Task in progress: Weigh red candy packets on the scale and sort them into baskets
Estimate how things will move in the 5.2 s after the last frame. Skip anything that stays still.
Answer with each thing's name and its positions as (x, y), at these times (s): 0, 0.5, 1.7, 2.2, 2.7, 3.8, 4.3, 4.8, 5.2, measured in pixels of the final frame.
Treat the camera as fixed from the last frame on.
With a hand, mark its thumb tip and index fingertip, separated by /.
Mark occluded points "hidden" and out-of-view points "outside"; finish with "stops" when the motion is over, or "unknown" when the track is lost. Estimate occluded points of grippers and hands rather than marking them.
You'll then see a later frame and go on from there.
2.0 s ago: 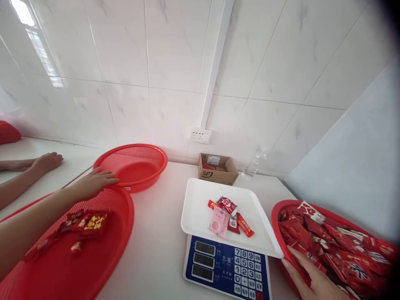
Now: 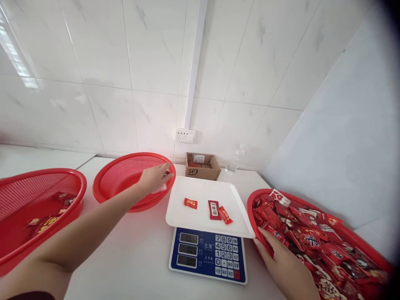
pink candy packet: (160, 187) (118, 190) stops
red and white candy packet: (167, 172) (128, 176) stops
small orange-red candy packet: (191, 203) hidden (179, 181) (157, 190) (135, 199) stops
red candy packet with dark lettering: hidden hidden hidden hidden hidden (286, 215) (187, 196) stops
left hand: (172, 173)/(170, 167) (210, 225)/(212, 201) (178, 184)/(181, 181) unknown
right hand: (258, 237)/(258, 230) (259, 237)/(259, 231) (258, 238)/(259, 231) (259, 237)/(259, 227) (267, 229)/(270, 221) (288, 221)/(295, 210) (232, 206)/(233, 194) (288, 248)/(290, 244) (285, 242)/(284, 231)

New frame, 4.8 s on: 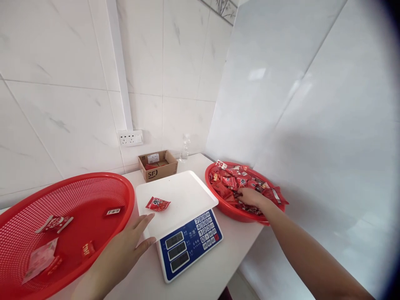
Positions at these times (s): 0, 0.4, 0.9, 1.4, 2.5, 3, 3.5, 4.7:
red candy packet with dark lettering: (158, 204) (158, 204) (158, 204) (158, 204) (158, 204) (165, 194) (171, 193) (171, 193)
dark red packet with white pattern: hidden hidden hidden (240, 174) (173, 200) (178, 200) (184, 199) (184, 199)
right hand: (235, 199)/(235, 196) (232, 196)/(230, 189) (236, 182)/(234, 178) (232, 175)/(233, 177) (172, 200)/(170, 190) (166, 206)/(161, 195) (229, 191)/(227, 182) (221, 192)/(223, 188)

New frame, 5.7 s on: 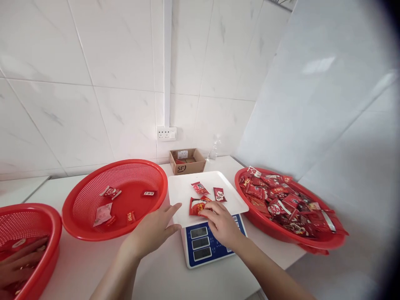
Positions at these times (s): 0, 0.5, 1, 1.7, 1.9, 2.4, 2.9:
red and yellow snack packet: (198, 207) (201, 202) stops
right hand: (212, 216)/(199, 213) (216, 204)/(204, 197) (228, 198)/(219, 189) (270, 209)/(263, 207) (267, 209)/(264, 202) (267, 202)/(266, 204) (268, 182)/(266, 181)

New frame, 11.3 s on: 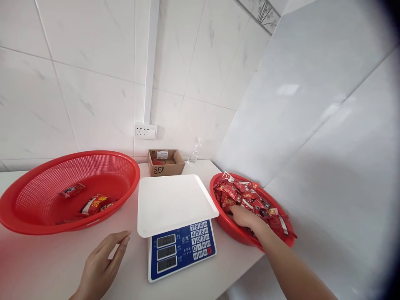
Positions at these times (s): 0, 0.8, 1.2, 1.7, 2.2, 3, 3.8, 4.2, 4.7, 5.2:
small dark red and silver packet: hidden hidden hidden hidden hidden (193, 198) (185, 193) stops
left hand: (126, 241)/(130, 236) (135, 244)/(139, 241) (136, 245)/(140, 241) (134, 245)/(139, 241) (134, 244)/(140, 240) (133, 243)/(140, 241) (133, 243)/(137, 240) stops
right hand: (229, 213)/(224, 212) (218, 199)/(217, 203) (216, 199)/(216, 202) (225, 195)/(226, 190) (222, 189)/(222, 188) (189, 200)/(187, 190) (200, 194)/(196, 186) (222, 204)/(221, 205) (226, 198)/(225, 197) unknown

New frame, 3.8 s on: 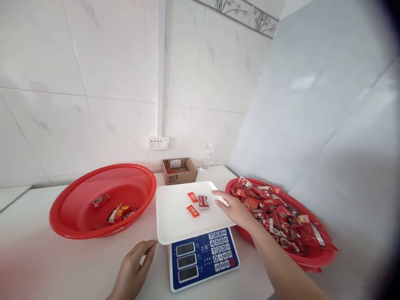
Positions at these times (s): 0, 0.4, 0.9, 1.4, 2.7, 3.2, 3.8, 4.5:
small red and white candy: hidden hidden hidden hidden hidden hidden (239, 202) (241, 191)
right hand: (216, 201)/(211, 193) (241, 211)/(240, 213) (245, 204)/(243, 203) unknown

